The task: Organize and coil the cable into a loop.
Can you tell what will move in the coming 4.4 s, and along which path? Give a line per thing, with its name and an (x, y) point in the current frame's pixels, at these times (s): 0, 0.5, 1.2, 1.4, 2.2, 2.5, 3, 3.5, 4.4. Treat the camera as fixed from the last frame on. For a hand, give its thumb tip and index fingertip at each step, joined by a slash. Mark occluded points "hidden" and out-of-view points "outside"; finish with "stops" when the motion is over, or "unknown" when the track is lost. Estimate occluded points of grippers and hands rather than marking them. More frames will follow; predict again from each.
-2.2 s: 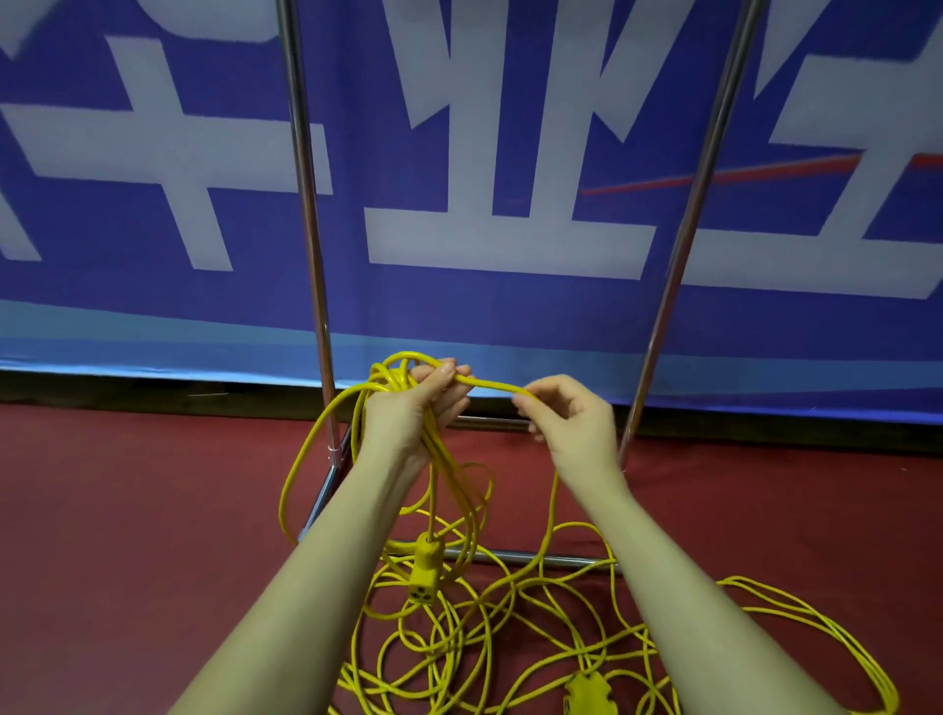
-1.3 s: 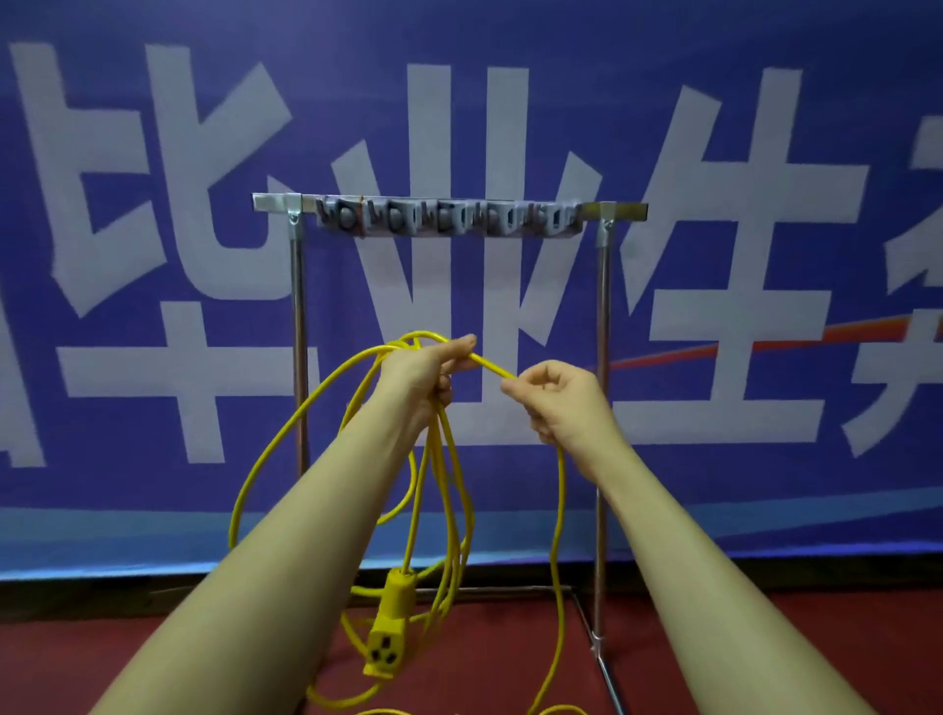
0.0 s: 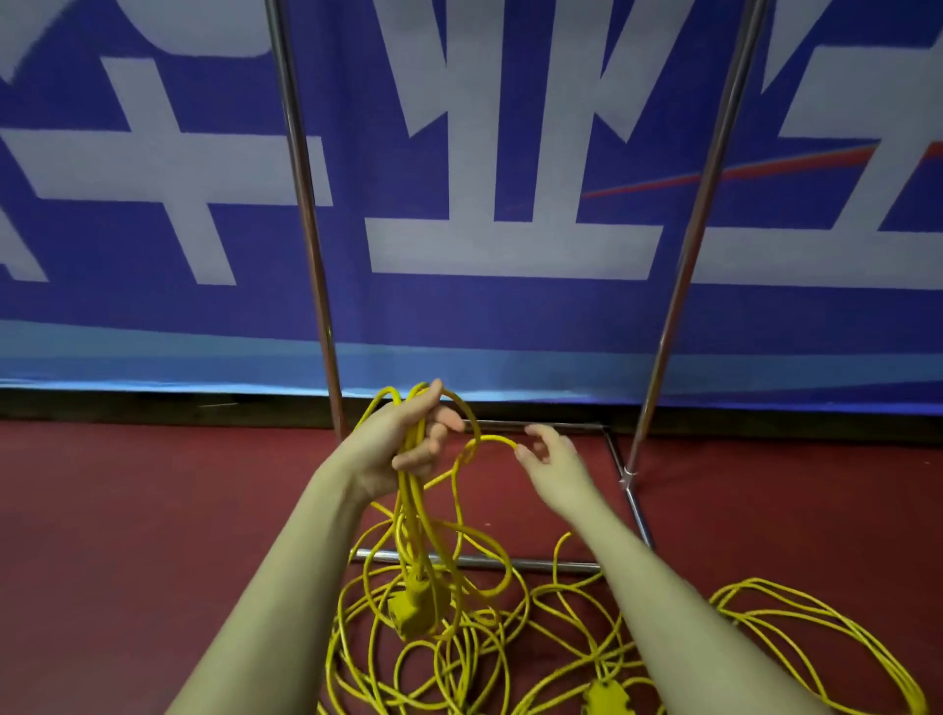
yellow extension cord: (414, 509) (416, 500) (446, 497) (440, 490) (442, 505) (447, 508) (422, 493) (430, 493) (407, 485)
left hand: (440, 384)/(464, 432) (416, 361)/(447, 404) (460, 396)/(468, 388) (439, 376)/(445, 373) (475, 427)/(485, 416) (479, 448)/(493, 403) (451, 395)/(446, 415) (443, 397)/(460, 388) (399, 371)/(401, 371)
right hand: (514, 452)/(518, 437) (509, 449)/(509, 460) (465, 436)/(465, 473) (482, 450)/(486, 468) (555, 366)/(542, 384) (555, 377)/(546, 393) (549, 371)/(534, 383) (522, 366)/(505, 388) (501, 435)/(501, 446)

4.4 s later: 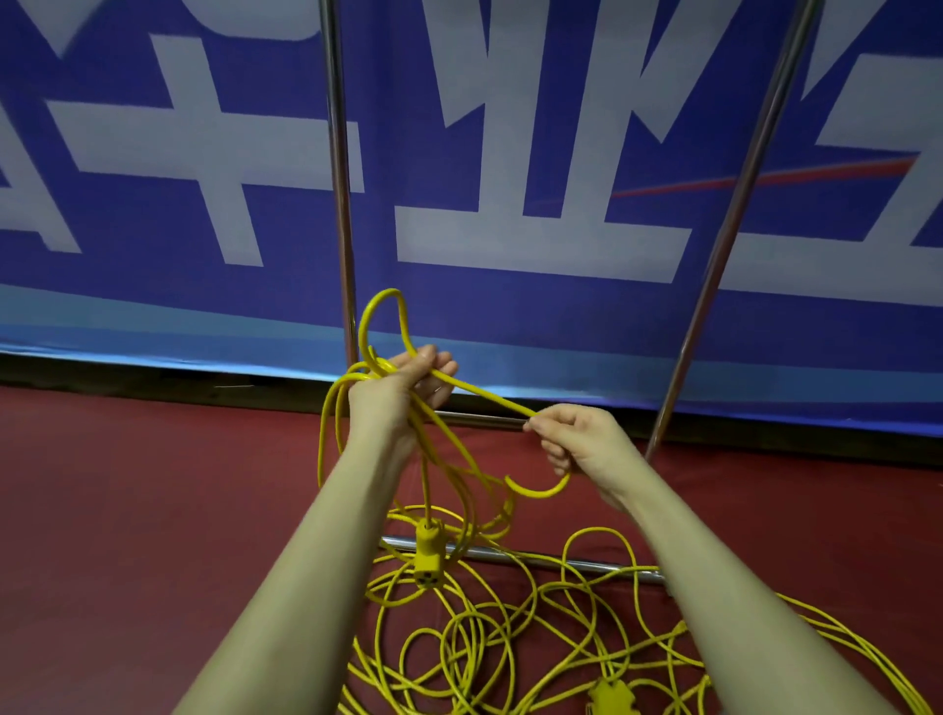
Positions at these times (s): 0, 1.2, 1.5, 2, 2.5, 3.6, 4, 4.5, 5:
yellow extension cord: (435, 464) (442, 475) (468, 479) (449, 478) (440, 478) (430, 495) (453, 502) (421, 500) (454, 497)
left hand: (433, 352)/(435, 351) (434, 355)/(448, 356) (484, 382)/(488, 370) (431, 368)/(439, 369) (433, 362)/(460, 361) (476, 409)/(493, 435) (484, 394)/(496, 416) (452, 391)/(480, 408) (477, 391)/(483, 424)
right hand: (530, 421)/(530, 432) (528, 412)/(530, 427) (497, 427)/(499, 457) (529, 416)/(530, 423) (523, 457)/(535, 471) (550, 392)/(548, 405) (518, 420)/(522, 424) (547, 416)/(551, 423) (508, 416)/(517, 419)

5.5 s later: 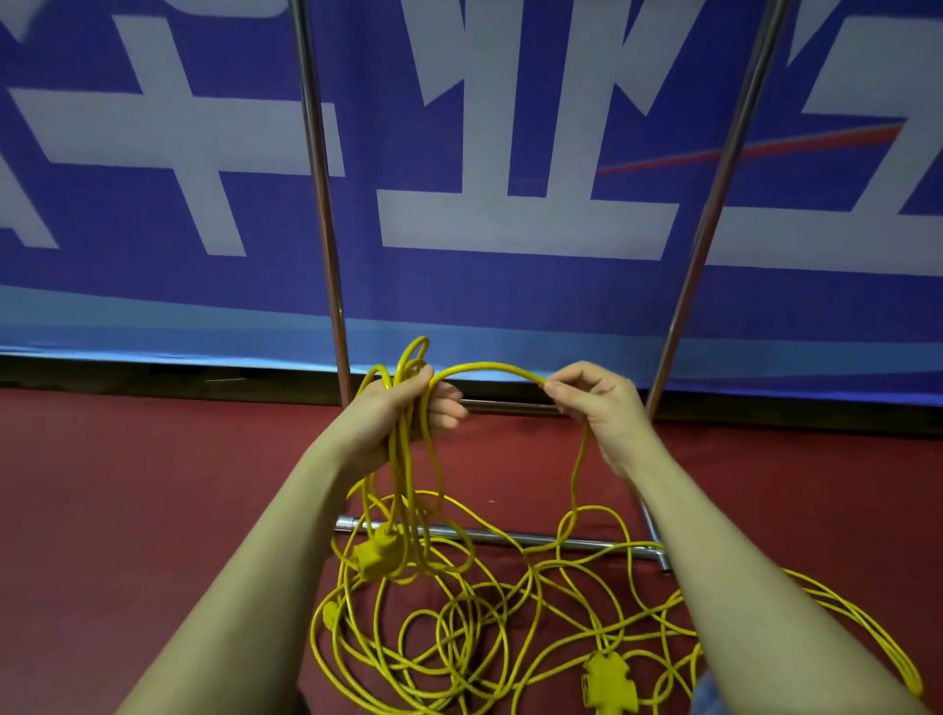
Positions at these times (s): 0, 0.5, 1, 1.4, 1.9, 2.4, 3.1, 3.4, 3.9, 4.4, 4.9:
yellow extension cord: (405, 484) (429, 486) (424, 483) (400, 467) (419, 472) (420, 466) (439, 474) (449, 467) (427, 471) (427, 498) (428, 512)
left hand: (435, 367)/(458, 397) (464, 402)/(474, 440) (448, 372)/(472, 397) (404, 360)/(431, 365) (399, 356)/(425, 381) (397, 353)/(427, 370) (459, 376)/(454, 395) (458, 354)/(466, 378) (417, 353)/(446, 352) (453, 392)/(467, 432) (483, 410)/(456, 434)
right hand: (543, 387)/(547, 387) (482, 414)/(484, 412) (531, 385)/(534, 385) (537, 403)/(544, 416) (511, 429)/(549, 451) (566, 371)/(556, 386) (524, 382)/(529, 381) (547, 368)/(546, 365) (549, 397)/(552, 424) (488, 432)/(511, 459) (516, 408)/(525, 401)

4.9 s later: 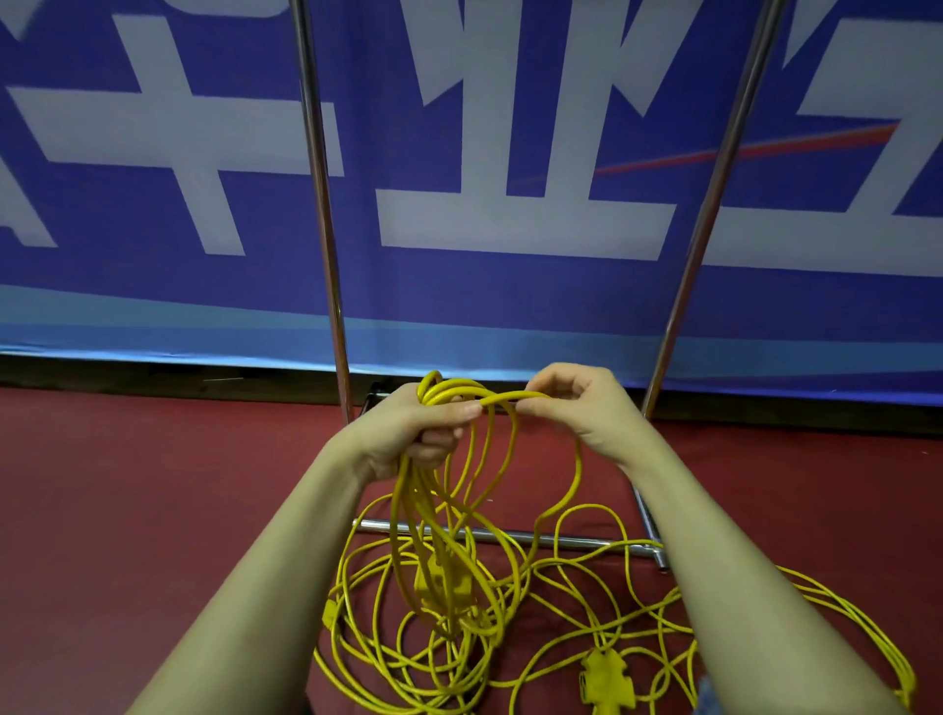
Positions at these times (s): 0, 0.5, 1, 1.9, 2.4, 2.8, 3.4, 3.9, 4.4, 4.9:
yellow extension cord: (427, 509) (409, 500) (432, 518) (446, 469) (455, 489) (480, 496) (469, 459) (436, 468) (467, 487) (486, 472)
left hand: (482, 407)/(455, 431) (463, 407)/(455, 435) (496, 435)/(479, 459) (435, 337)/(457, 352) (499, 432)/(512, 424) (520, 447)/(528, 439) (455, 355)/(467, 350) (448, 365)/(459, 377) (510, 427)/(522, 425) (512, 401)/(517, 395)
right hand: (514, 406)/(523, 399) (522, 393)/(531, 396) (504, 383)/(512, 387) (516, 415)/(510, 434) (570, 303)/(538, 312) (570, 302)/(533, 305) (486, 450)/(490, 456) (580, 392)/(564, 394) (575, 326)/(568, 316) (575, 349)/(552, 359)

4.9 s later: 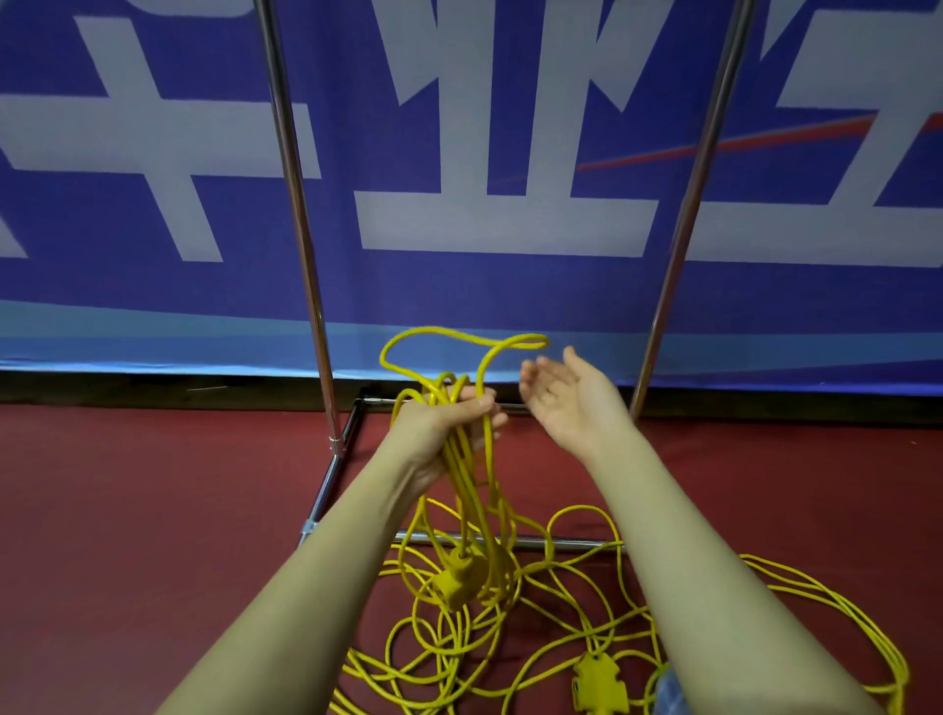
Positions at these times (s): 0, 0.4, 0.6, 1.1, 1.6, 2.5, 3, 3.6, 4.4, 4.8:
yellow extension cord: (464, 479) (446, 475) (436, 478) (416, 480) (421, 488) (413, 482) (428, 493) (459, 507) (389, 533) (413, 534)
left hand: (490, 405)/(495, 399) (453, 373)/(449, 373) (436, 367)/(447, 371) (418, 359)/(432, 382) (442, 387)/(460, 403) (427, 366)/(440, 384) (462, 409)/(476, 424) (496, 422)/(509, 429) (464, 436)/(443, 461) (473, 433)/(461, 470)
right hand: (555, 350)/(531, 361) (446, 440)/(456, 426) (476, 389)/(488, 391) (537, 424)/(527, 434) (504, 473)/(505, 471) (555, 395)/(556, 399) (543, 371)/(533, 362) (491, 384)/(491, 383) (491, 382)/(489, 363) (468, 372)/(434, 372)

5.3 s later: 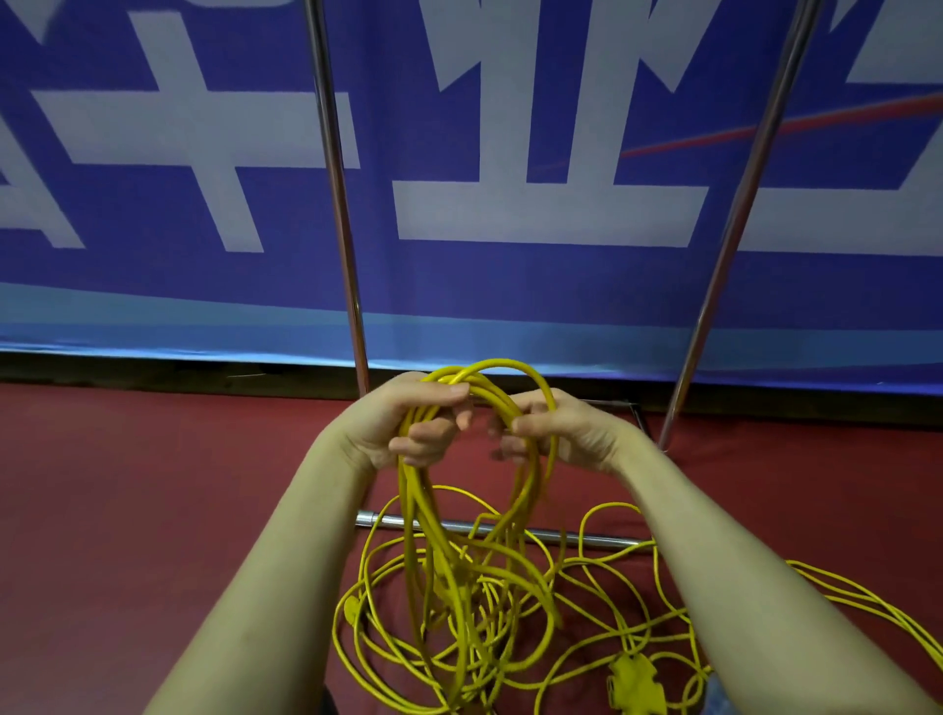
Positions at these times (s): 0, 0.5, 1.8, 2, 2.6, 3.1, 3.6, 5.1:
yellow extension cord: (439, 538) (486, 530) (506, 511) (510, 522) (505, 518) (510, 485) (504, 462) (507, 468)
left hand: (475, 390)/(470, 427) (442, 357)/(457, 389) (428, 393)/(416, 408) (431, 395)/(409, 403) (418, 385)/(402, 395) (411, 387)/(402, 397) (405, 396)/(379, 405) (378, 367)/(357, 395)
right hand: (499, 441)/(489, 436) (521, 405)/(538, 417) (613, 350)/(619, 384) (618, 357)/(628, 394) (621, 367)/(623, 395) (632, 368)/(634, 383) (631, 388)/(639, 391) (647, 362)/(647, 389)

